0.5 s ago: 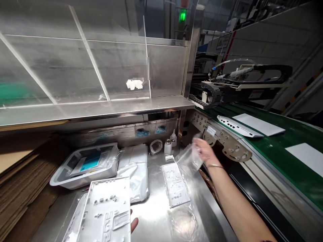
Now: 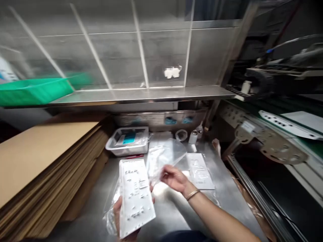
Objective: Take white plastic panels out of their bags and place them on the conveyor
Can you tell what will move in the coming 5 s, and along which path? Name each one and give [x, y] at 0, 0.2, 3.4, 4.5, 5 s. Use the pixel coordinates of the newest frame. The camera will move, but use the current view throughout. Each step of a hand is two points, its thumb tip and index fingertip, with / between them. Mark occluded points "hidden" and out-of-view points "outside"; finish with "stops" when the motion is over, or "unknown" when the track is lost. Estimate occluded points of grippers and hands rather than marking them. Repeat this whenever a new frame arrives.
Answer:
white plastic panel: [136, 196] [135, 199] [125, 177] stops
clear plastic bag: [167, 158] [162, 164] [121, 193] stops
white plastic panel: hidden hidden [290, 145] [166, 173] [160, 173]
left hand: [124, 195]/[135, 180] [128, 201]/[143, 188] [184, 152]/[186, 150] [153, 163]/[165, 161] [146, 164]/[160, 161]
right hand: [162, 171]/[163, 174] [168, 156]/[169, 161] outside [177, 140]/[176, 142] [222, 158]/[224, 160]

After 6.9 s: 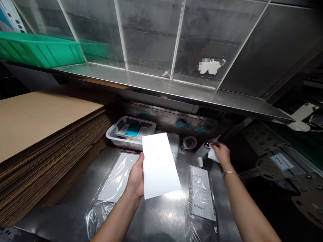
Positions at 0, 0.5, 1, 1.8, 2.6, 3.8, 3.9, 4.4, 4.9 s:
white plastic panel: [160, 165] [162, 163] [150, 167] [152, 177] [133, 186] [170, 182] [171, 185] [163, 189] [151, 190]
left hand: [147, 154]/[158, 154] [147, 152]/[157, 153] [134, 157]/[146, 156] [133, 165]/[146, 158] [108, 172]/[125, 163] outside/[165, 190] outside/[167, 188] [158, 216]/[154, 181] [134, 190]/[150, 181]
right hand: [212, 144]/[213, 145] [209, 148]/[206, 146] [170, 197]/[153, 185] [166, 189]/[151, 177] [158, 157]/[159, 150] [169, 180]/[157, 182] [169, 181]/[156, 184] unknown

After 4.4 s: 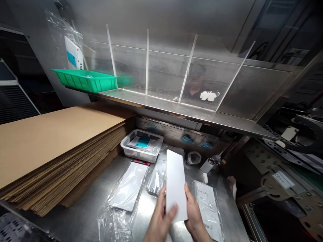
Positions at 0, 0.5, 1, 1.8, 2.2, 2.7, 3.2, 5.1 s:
white plastic panel: [176, 185] [165, 188] [163, 194] [167, 205] [170, 212] [138, 180] [143, 180] hidden
left hand: [174, 202]/[167, 181] [151, 187]/[162, 184] [144, 183]/[155, 174] [170, 241]/[160, 184] outside/[163, 190] [122, 169]/[139, 170] [140, 168]/[146, 171] unknown

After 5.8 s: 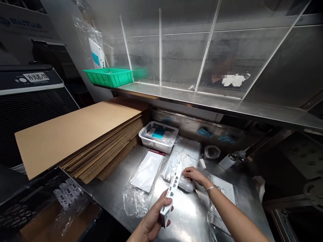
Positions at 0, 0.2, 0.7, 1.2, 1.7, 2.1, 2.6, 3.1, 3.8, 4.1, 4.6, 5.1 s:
white plastic panel: [172, 190] [174, 187] [171, 173] [163, 177] [222, 202] [228, 203] stops
clear plastic bag: [181, 169] [182, 166] [171, 166] [161, 186] [228, 222] [227, 227] stops
white plastic panel: hidden hidden hidden hidden outside outside outside [272, 222] [187, 189] [187, 185] [183, 182] [186, 188]
left hand: [170, 197]/[171, 189] [170, 192]/[170, 183] [160, 168]/[175, 169] unknown
right hand: [183, 172]/[187, 176] [192, 157]/[190, 162] [181, 161]/[179, 160] [166, 236]/[160, 220] [233, 204]/[228, 199] [259, 221]/[258, 213] unknown

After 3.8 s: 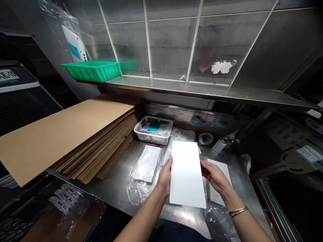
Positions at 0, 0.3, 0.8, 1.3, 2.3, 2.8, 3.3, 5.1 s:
white plastic panel: [186, 173] [186, 170] [182, 168] [185, 172] [180, 165] [197, 165] [191, 168] hidden
left hand: [173, 156]/[182, 157] [173, 154]/[181, 156] [168, 154]/[175, 153] [172, 159]/[177, 155] [164, 154]/[171, 154] [212, 196]/[193, 159] [192, 170]/[183, 158] unknown
right hand: [202, 161]/[198, 162] [198, 175]/[194, 174] [197, 173]/[192, 173] [186, 166]/[188, 156] [214, 171]/[217, 185] unknown

